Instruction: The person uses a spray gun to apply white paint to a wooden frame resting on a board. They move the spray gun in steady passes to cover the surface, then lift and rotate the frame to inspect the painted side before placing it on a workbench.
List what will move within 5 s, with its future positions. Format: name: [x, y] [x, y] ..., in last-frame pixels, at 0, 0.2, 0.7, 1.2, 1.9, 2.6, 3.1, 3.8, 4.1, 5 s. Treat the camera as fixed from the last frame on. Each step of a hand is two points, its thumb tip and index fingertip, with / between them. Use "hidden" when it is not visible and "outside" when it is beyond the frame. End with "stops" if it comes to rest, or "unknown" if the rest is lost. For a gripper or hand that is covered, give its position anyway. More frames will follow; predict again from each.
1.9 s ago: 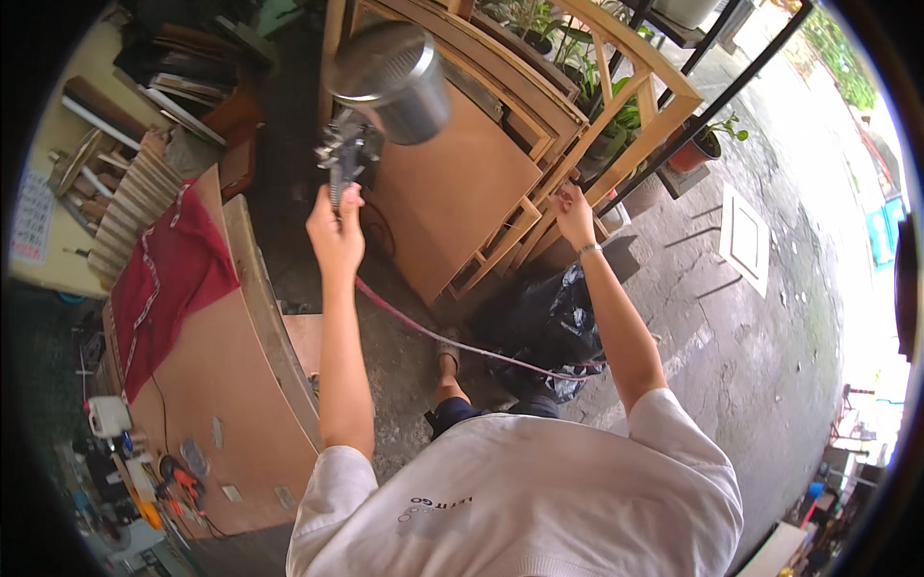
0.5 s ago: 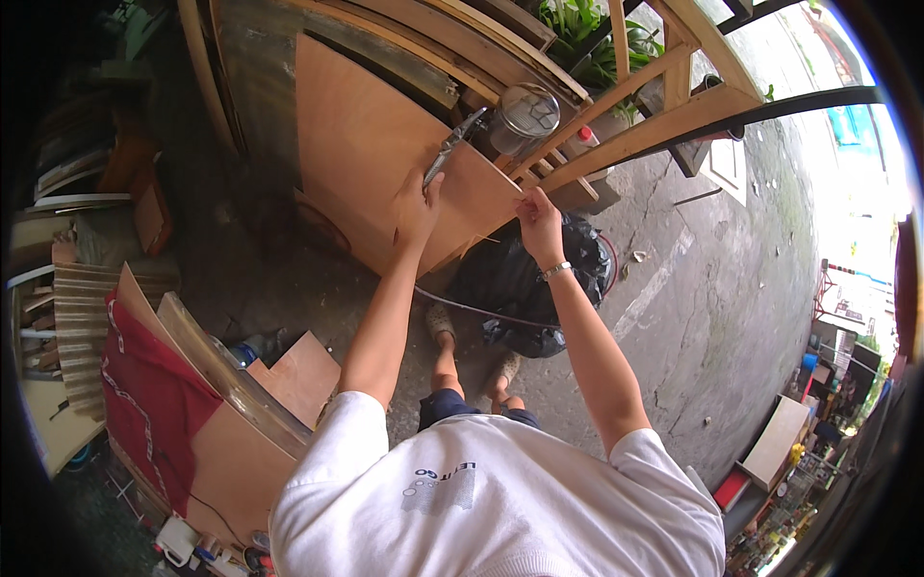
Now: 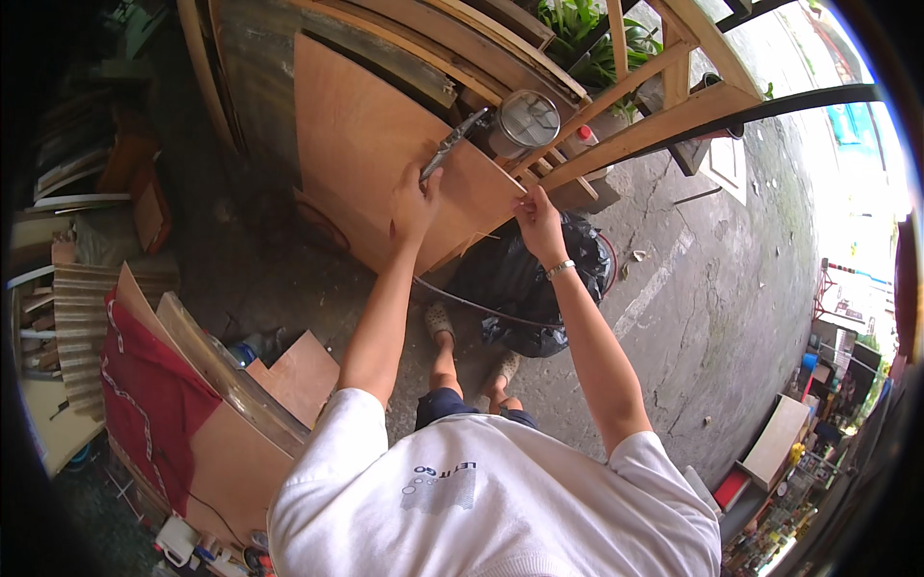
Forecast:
metal spray gun with paint cup: [491, 133] [493, 137] [490, 137] [498, 139] [537, 153] stops
left hand: [440, 169]/[428, 171] [440, 167]/[428, 167] [435, 168]/[425, 159] [439, 170]/[421, 152] [438, 397]/[428, 406] [609, 376]/[599, 372] [619, 338]/[606, 337] [685, 219]/[675, 224] [691, 175]/[679, 182] [700, 133]/[696, 143]
right hand: [516, 203]/[521, 193] [515, 209]/[522, 198] [527, 293]/[533, 291] [535, 381]/[539, 381] [566, 382]/[567, 382] [620, 452]/[615, 452] [631, 434]/[625, 438] [756, 247]/[751, 249] [750, 191]/[742, 193] [738, 162]/[732, 168]

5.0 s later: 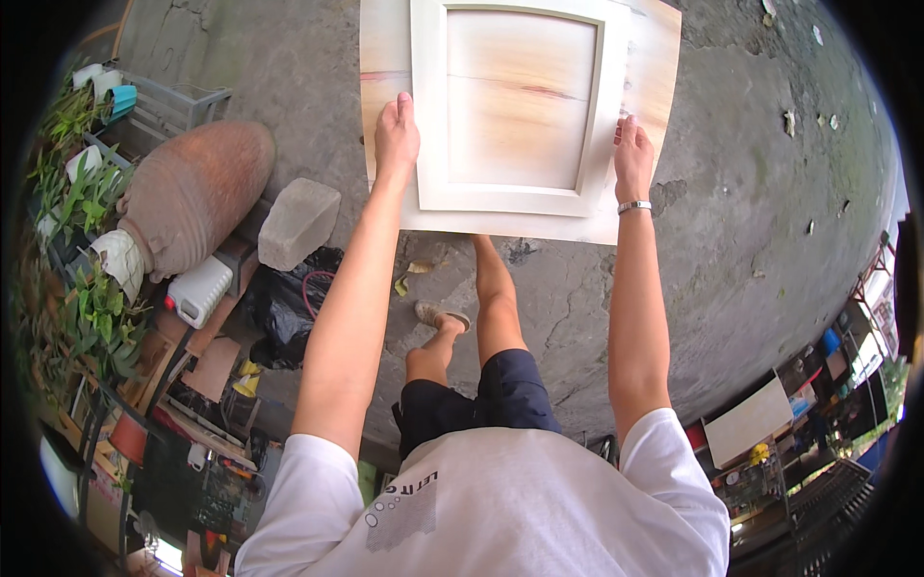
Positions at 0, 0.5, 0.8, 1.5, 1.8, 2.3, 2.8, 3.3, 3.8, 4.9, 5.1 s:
white painted wooden frame: [518, 101] [516, 113] [487, 155] [266, 560] outside outside outside [392, 574] [399, 572] [400, 571] [407, 571]
left hand: [400, 93]/[414, 111] [390, 110]/[410, 114] [352, 182]/[377, 173] [306, 554]/[290, 528] outside/[331, 568] outside/[368, 568] [413, 568]/[400, 556] [442, 570]/[430, 560] [443, 576]/[432, 566] [438, 567]/[434, 566] [439, 564]/[439, 565]
right hand: [630, 116]/[614, 125] [637, 128]/[622, 134] [640, 165]/[621, 157] outside/[303, 547] outside outside/[289, 573] outside/[318, 568] [345, 570]/[349, 558] [345, 560]/[354, 550] [356, 574]/[366, 566] [364, 576]/[372, 566]

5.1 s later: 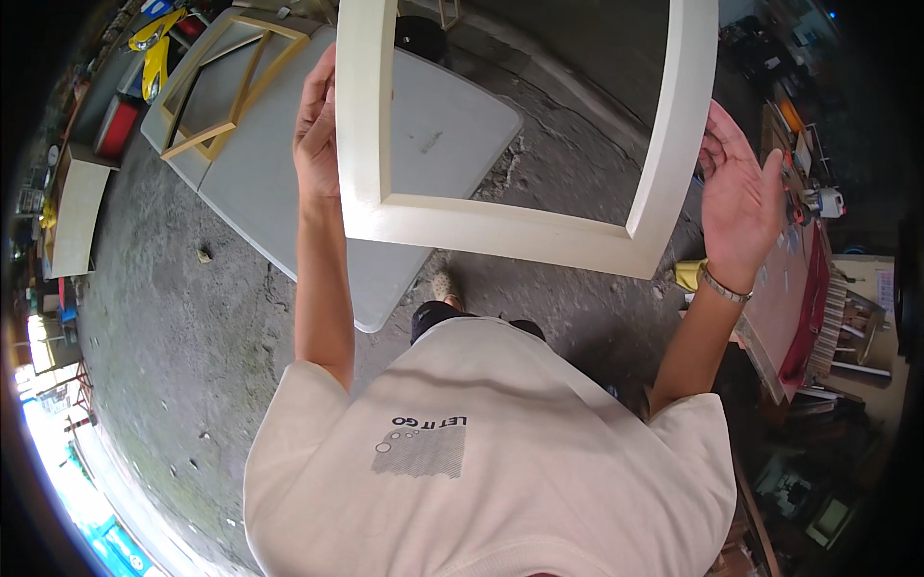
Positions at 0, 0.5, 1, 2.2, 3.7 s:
white painted wooden frame: [525, 95] [493, 39] [610, 15] [712, 49] [761, 114]
left hand: [336, 91]/[340, 50] [322, 62]/[318, 29] [429, 17]/outside [649, 12]/outside [716, 66]/[720, 58]
right hand: [785, 156]/[710, 104] [757, 65]/[677, 28] [803, 68]/[738, 21] [802, 126]/[771, 102] [807, 198]/[792, 175]

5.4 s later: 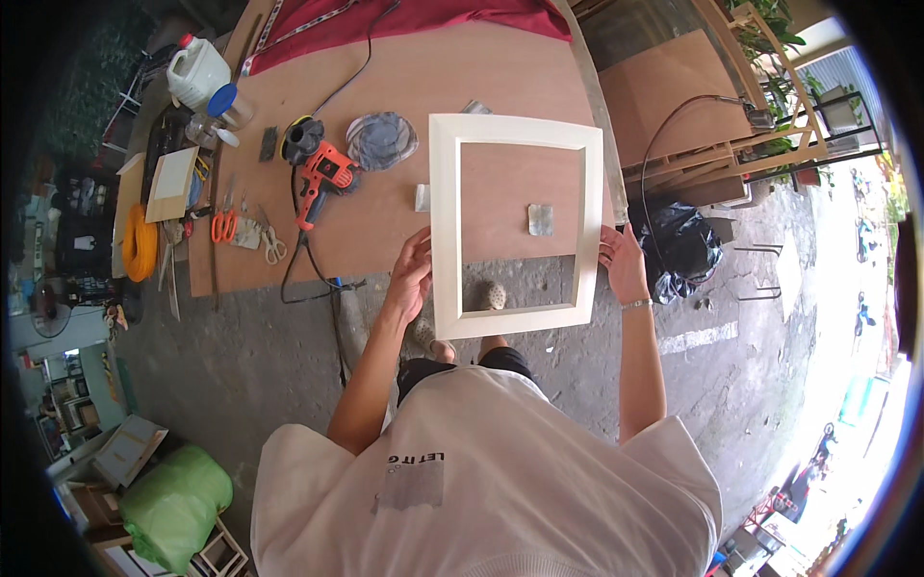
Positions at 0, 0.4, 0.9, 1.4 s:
left hand: [431, 258]/[430, 230] [452, 249]/[448, 229] [434, 229]/[430, 232] [407, 265]/[405, 271]
right hand: [628, 227]/[597, 231] [607, 210]/[586, 220] [601, 204]/[581, 216] [621, 216]/[608, 218]

